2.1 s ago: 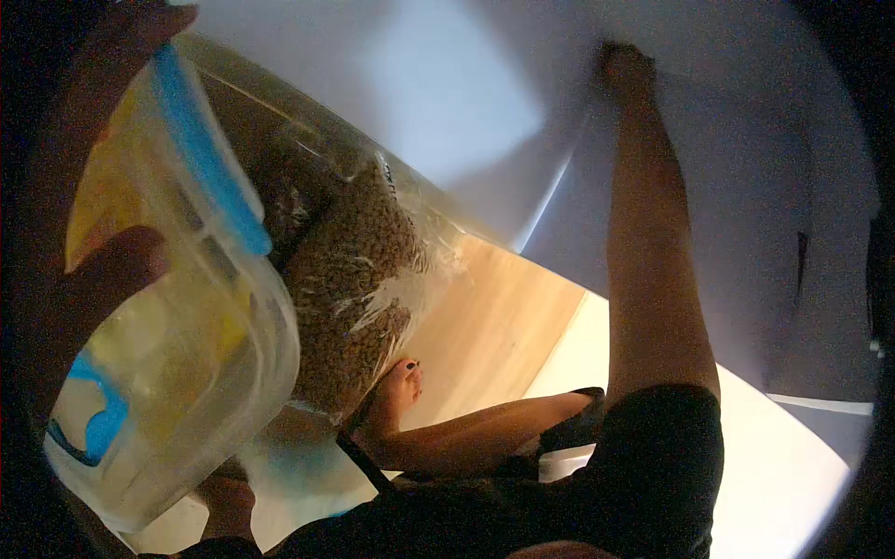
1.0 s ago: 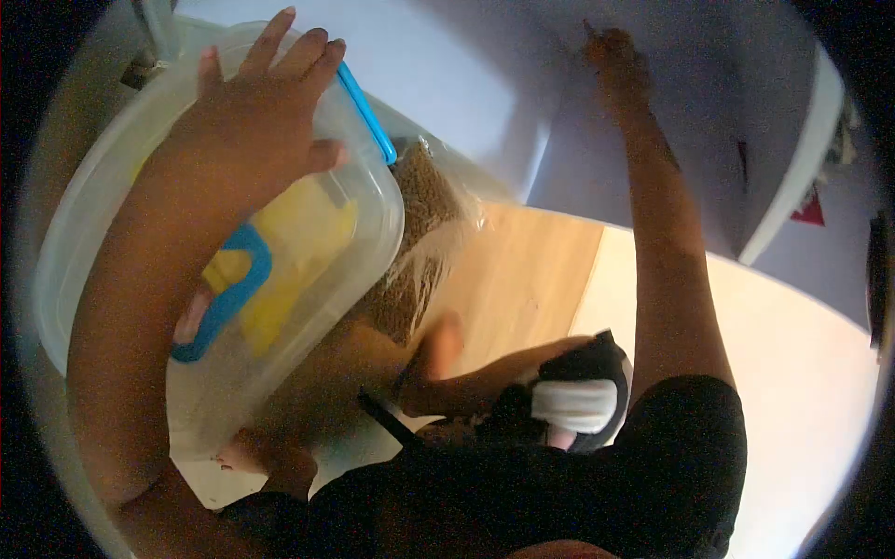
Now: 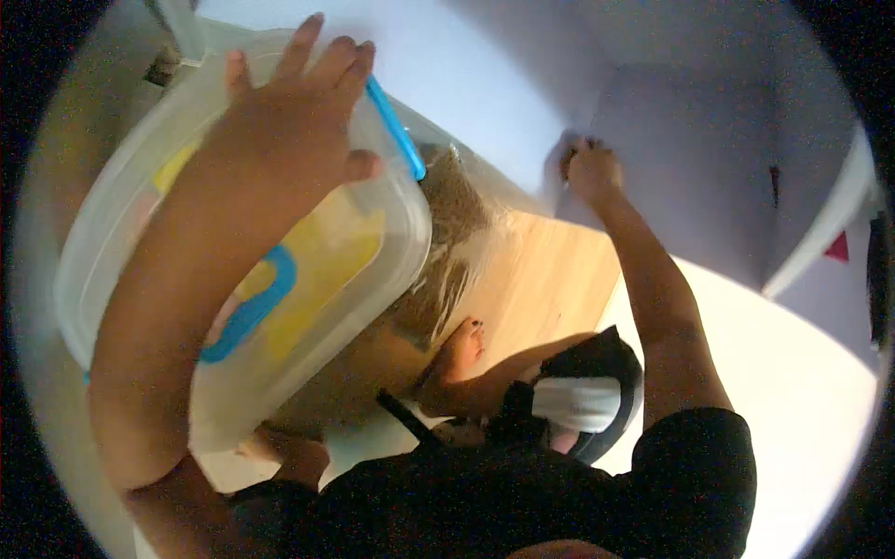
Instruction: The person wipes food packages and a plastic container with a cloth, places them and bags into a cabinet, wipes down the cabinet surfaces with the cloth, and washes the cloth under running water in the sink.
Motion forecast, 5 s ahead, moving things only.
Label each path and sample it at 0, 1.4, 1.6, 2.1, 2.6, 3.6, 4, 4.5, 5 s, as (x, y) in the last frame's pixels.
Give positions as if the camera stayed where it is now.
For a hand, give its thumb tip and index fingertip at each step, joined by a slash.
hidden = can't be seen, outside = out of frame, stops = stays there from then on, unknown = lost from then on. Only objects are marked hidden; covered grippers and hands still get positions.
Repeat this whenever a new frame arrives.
yellow patterned cloth: (576, 154) (568, 72) (600, 58) outside outside outside (470, 100) (502, 250) (535, 65)
clear plastic container with blue handle: (252, 252) (252, 252) (252, 252) (252, 252) (252, 252) (252, 252) (252, 252) (252, 252) (208, 265)
right hand: (572, 156)/(580, 156) (560, 94)/(583, 80) (574, 62)/(590, 45) outside outside outside (486, 142)/(464, 104) (509, 240)/(487, 190) (546, 76)/(536, 52)

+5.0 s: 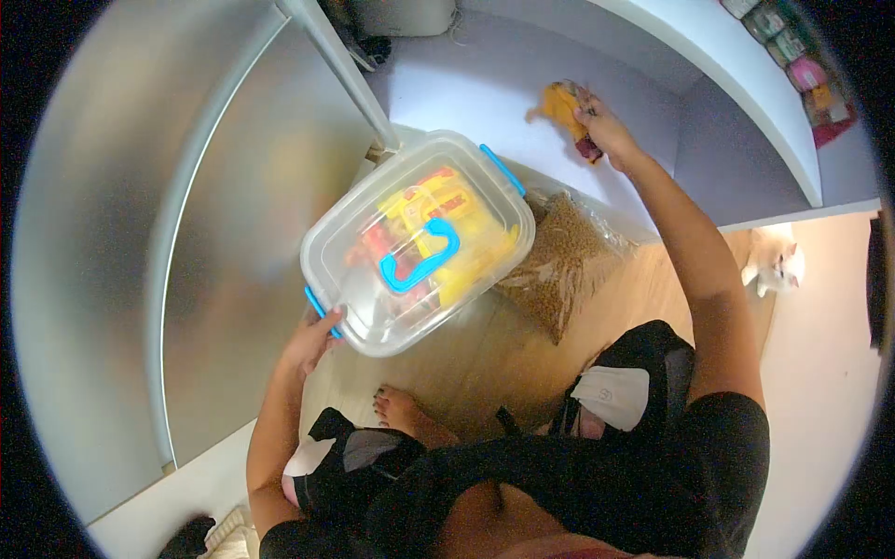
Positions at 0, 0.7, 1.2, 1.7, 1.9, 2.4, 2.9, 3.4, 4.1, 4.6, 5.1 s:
yellow patterned cloth: (568, 115) (435, 87) (673, 265) (565, 242) (553, 254) (670, 237) (677, 224) (681, 163) (674, 172) (571, 118) (421, 91)
clear plastic container with blue handle: (417, 243) (419, 245) (423, 254) (429, 246) (429, 244) (574, 127) (610, 111) (642, 92) (650, 95) stops
left hand: (340, 309)/(331, 300) (343, 321)/(335, 311) (344, 333)/(342, 322) (346, 323)/(339, 305) (348, 328)/(331, 303) (473, 97)/(460, 83) (521, 82)/(508, 98) (574, 41)/(558, 49) (557, 28)/(548, 34) (418, 216)/(422, 219) (401, 251)/(407, 247)
right hand: (570, 118)/(569, 107) (442, 109)/(430, 94) (667, 261)/(663, 243) (519, 213)/(514, 212) (525, 223)/(514, 213) (683, 186)/(674, 169) (713, 186)/(692, 178) (710, 132)/(703, 131) (699, 144)/(691, 146) (568, 126)/(571, 111) (424, 113)/(420, 106)

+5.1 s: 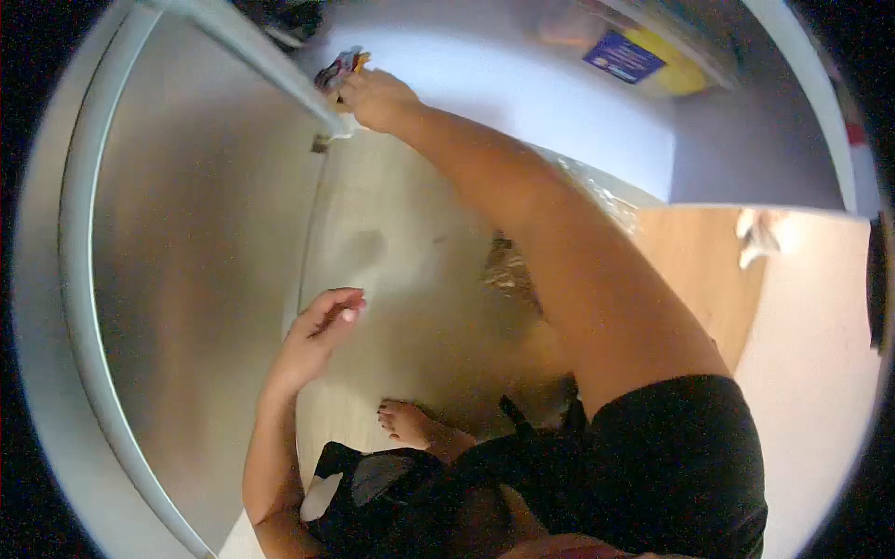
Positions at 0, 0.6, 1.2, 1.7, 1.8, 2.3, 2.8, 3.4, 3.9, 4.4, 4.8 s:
yellow patterned cloth: (343, 75) (651, 284) (672, 159) stops
clear bag of light brown kibble: (538, 245) (538, 245) (557, 245) (597, 196) (611, 167) (698, 71) (710, 64) (724, 57) stops
clear bag of dark brown kibble: (537, 196) (537, 196) (537, 196) (537, 196) (537, 196) (537, 196) (537, 196) (537, 196) (555, 231) (590, 214) (596, 111)
left hand: (355, 316)/(362, 300) (452, 303)/(449, 290) (557, 243)/(522, 233) (596, 235)/(562, 203) (614, 206)/(575, 170) (684, 6)/(672, 3) outside (651, 59)/(639, 40) (537, 254)/(509, 229) (544, 230)/(514, 192) (566, 59)/(556, 76)
right hand: (350, 105)/(344, 97) (662, 262)/(664, 257) (609, 269)/(596, 265) (635, 243)/(643, 202) (645, 219)/(664, 171) (763, 198)/(731, 154) (716, 216)/(702, 199) (617, 248)/(605, 241) (583, 259)/(589, 222) (660, 226)/(639, 169) (733, 157)/(698, 104)

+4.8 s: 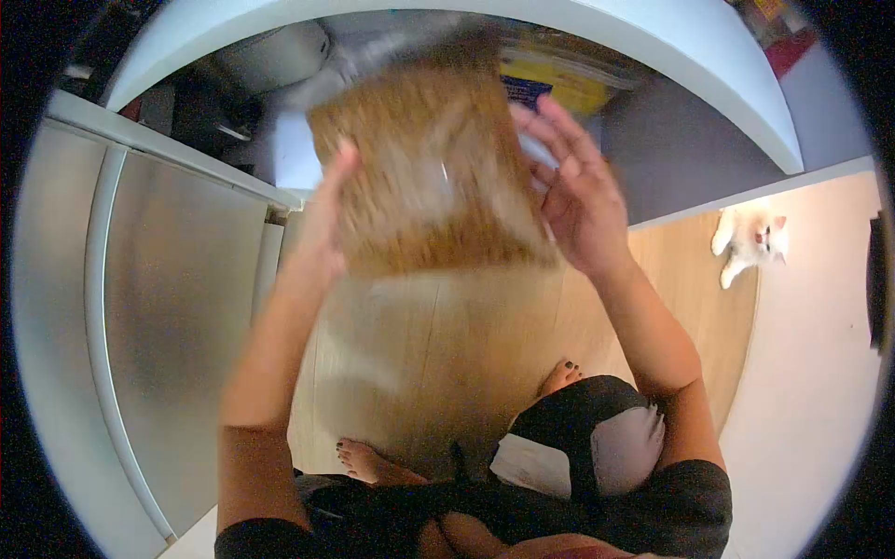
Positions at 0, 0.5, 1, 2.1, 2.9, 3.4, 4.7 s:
yellow patterned cloth: (586, 187) (586, 187) (586, 187) (384, 257) (335, 105) (369, 164) (253, 264)
left hand: (347, 143)/(382, 148) (325, 13)/(327, 25) (442, 34)/(417, 2) (237, 360)/(219, 320) (224, 392)/(209, 351) (245, 405)/(241, 355) (244, 417)/(244, 389)
right hand: (550, 168)/(535, 120) (576, 245)/(566, 231) (581, 250)/(571, 241) (397, 270)/(388, 258) (338, 135)/(323, 123) (397, 201)/(368, 179) (261, 246)/(252, 237)

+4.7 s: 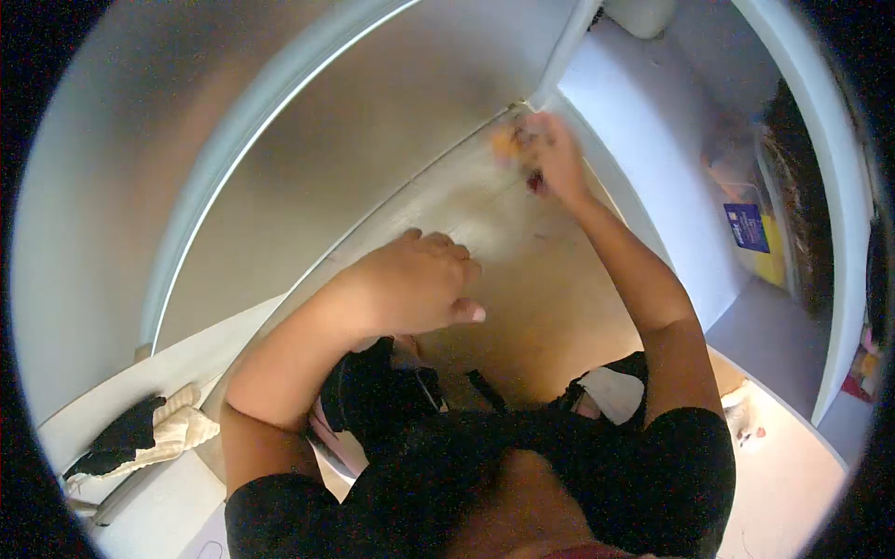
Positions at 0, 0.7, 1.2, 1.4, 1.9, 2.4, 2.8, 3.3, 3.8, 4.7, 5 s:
yellow patterned cloth: (520, 148) (432, 197) hidden hidden hidden hidden hidden hidden hidden hidden hidden
left hand: (468, 316)/(467, 277) (460, 337)/(442, 304) (406, 383)/(392, 316) (400, 461)/(370, 411) (409, 406)/(412, 364) (380, 404)/(374, 368) (387, 379)/(378, 340) (385, 370)/(377, 333) (396, 380)/(389, 345) (406, 365)/(402, 333) (398, 374)/(391, 343)
right hand: (537, 141)/(531, 122) (445, 184)/(429, 181) unknown

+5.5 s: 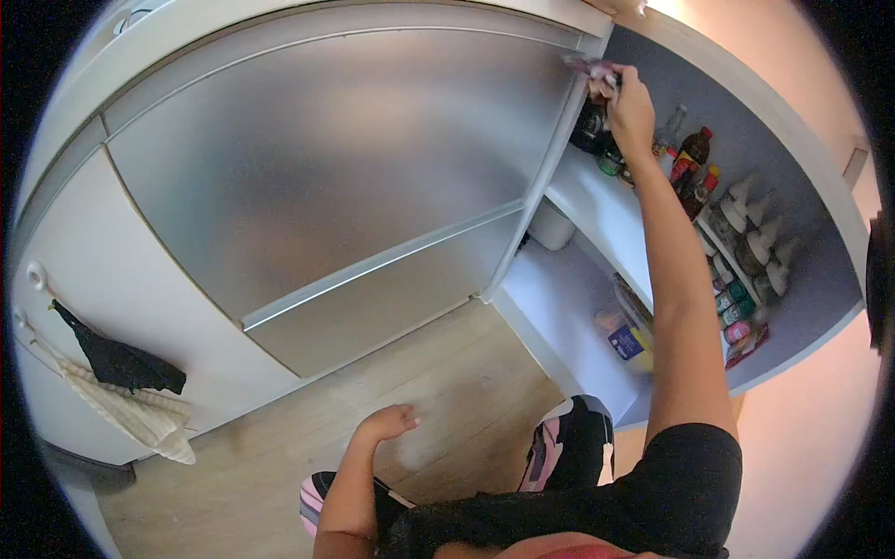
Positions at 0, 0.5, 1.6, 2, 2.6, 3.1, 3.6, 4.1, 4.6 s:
yellow patterned cloth: (598, 77) (574, 55) (311, 50) (265, 58) (179, 84) (145, 133) (232, 86) (307, 41) (589, 48)
right hand: (608, 81)/(614, 73) (589, 49)/(597, 52) (323, 41)/(312, 8) (242, 73)/(246, 37) (161, 118)/(137, 101) (113, 149)/(111, 133) (230, 77)/(221, 50) (314, 40)/(302, 21) (585, 56)/(583, 50)

